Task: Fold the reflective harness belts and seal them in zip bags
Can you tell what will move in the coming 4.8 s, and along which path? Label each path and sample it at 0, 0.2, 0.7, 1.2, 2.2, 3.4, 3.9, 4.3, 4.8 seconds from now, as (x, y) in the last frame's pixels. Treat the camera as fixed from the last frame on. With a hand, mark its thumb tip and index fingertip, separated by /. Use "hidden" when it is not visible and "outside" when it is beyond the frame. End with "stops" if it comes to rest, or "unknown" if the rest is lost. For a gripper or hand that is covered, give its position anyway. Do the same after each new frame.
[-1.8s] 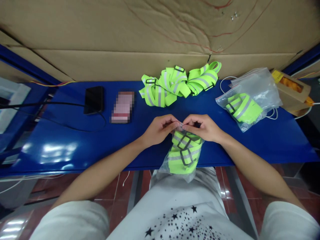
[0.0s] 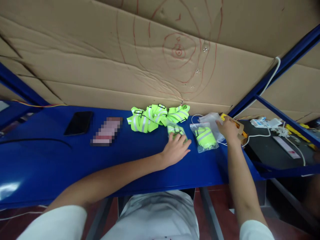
zip bag with folded neon harness: (175, 132) (190, 132) (191, 137) stops
neon reflective harness belt with black buckle: (142, 121) (142, 121) (142, 121) (158, 135) (161, 135) (156, 144) (159, 145) (163, 142) (154, 148)
left hand: (189, 150)/(189, 143) (199, 147)/(201, 143) (152, 127)/(145, 109) (159, 136)/(160, 124) (150, 138)/(158, 132) (147, 141)/(154, 138) (159, 142)/(162, 136) (157, 152)/(162, 131) (158, 130)/(160, 136)
right hand: (216, 122)/(223, 120) (215, 121)/(225, 117) (209, 120)/(213, 113) (165, 139)/(163, 126) (174, 130)/(172, 120) (173, 131)/(171, 129) (166, 143)/(161, 137) (171, 129)/(169, 127) (162, 148)/(161, 129)

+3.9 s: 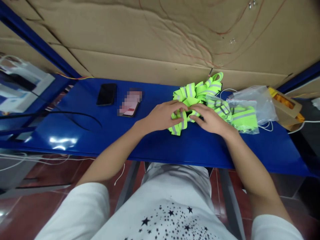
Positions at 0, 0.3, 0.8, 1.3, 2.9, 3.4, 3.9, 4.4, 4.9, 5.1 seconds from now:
neon reflective harness belt with black buckle: (181, 120) (185, 117) (178, 123) (179, 124) (195, 109) (196, 101) (202, 111) (198, 127) (198, 127) (200, 129)
left hand: (182, 117)/(185, 111) (178, 128)/(184, 106) (183, 102)/(183, 111) unknown
right hand: (189, 119)/(184, 112) (195, 105)/(193, 102) (185, 124)/(186, 100) (204, 102)/(201, 104) outside unknown

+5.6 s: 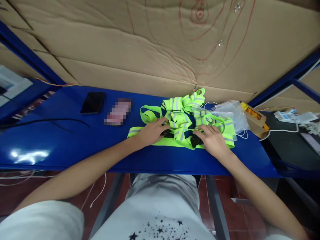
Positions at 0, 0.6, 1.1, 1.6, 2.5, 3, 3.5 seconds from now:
neon reflective harness belt with black buckle: (180, 132) (178, 133) (181, 128) (184, 134) (175, 127) (170, 126) (171, 126)
left hand: (162, 134)/(169, 131) (161, 131)/(167, 128) (153, 116)/(155, 117) (79, 55)/(86, 53) (91, 88)/(92, 84) unknown
right hand: (202, 135)/(194, 132) (197, 140)/(191, 126) (218, 132)/(211, 128) (271, 119)/(272, 111) (229, 146)/(238, 131) (180, 134)/(183, 135) (193, 142)/(189, 137)

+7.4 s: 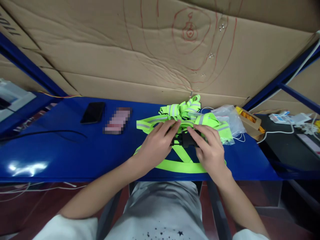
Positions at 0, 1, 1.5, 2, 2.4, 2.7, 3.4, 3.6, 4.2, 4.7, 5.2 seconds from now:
neon reflective harness belt with black buckle: (181, 141) (183, 142) (185, 134) (184, 112) (172, 114) (168, 109) (180, 100) (186, 99) (189, 94) (175, 102) (185, 104)
left hand: (165, 138)/(184, 122) (165, 135)/(185, 117) (183, 126)/(191, 91) (193, 78)/(179, 34) (166, 58)/(170, 31) (173, 54)/(148, 5) (195, 91)/(192, 66) (199, 87)/(192, 91) (196, 100)/(191, 79) (190, 96)/(191, 77) (199, 109)/(201, 102)
right hand: (204, 142)/(188, 126) (207, 139)/(193, 123) (207, 118)/(196, 103) (194, 71)/(206, 13) (213, 75)/(179, 82) unknown

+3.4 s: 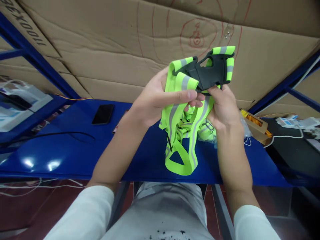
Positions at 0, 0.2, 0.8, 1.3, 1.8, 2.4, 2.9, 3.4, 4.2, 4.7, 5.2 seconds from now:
neon reflective harness belt with black buckle: (189, 103) (196, 102) (198, 98) (184, 105) (194, 107) (183, 112) (187, 109) (186, 109) (178, 112) (183, 109) (192, 110)
left hand: (206, 95)/(202, 72) (210, 92)/(201, 95) (205, 103)/(200, 83) (198, 99)/(199, 82) (207, 112)/(208, 105) (191, 97)/(194, 96) (198, 108)/(201, 105) (192, 101)/(197, 100) (179, 87)/(187, 85) (187, 104)/(186, 82) (194, 97)/(191, 80)
right hand: (205, 78)/(201, 88) (212, 80)/(207, 80) (205, 85)/(196, 84) (196, 113)/(193, 72) (207, 97)/(209, 77) (201, 96)/(198, 78) (195, 96)/(190, 83) (196, 105)/(192, 84) (185, 98)/(175, 91) (184, 104)/(182, 87) (189, 110)/(187, 92)

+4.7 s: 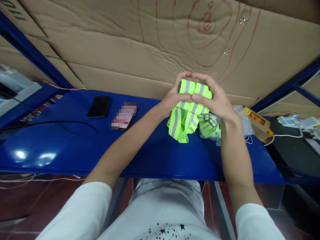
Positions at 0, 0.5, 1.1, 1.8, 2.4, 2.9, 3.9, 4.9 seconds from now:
neon reflective harness belt with black buckle: (189, 104) (199, 106) (193, 106) (197, 103) (190, 104) (183, 90) (193, 102) (203, 127)
left hand: (194, 99)/(193, 74) (204, 91)/(199, 72) (192, 110)/(194, 111) (204, 110)/(205, 102) (193, 93)/(193, 78) (184, 87)/(190, 68) (200, 116)/(206, 73) (146, 117)/(143, 107)
right hand: (192, 99)/(189, 79) (197, 105)/(195, 85) (196, 100)/(193, 85) (197, 94)/(196, 78) (198, 101)/(194, 91) (191, 84)/(181, 84) (194, 81)/(182, 87) (201, 121)/(199, 119)

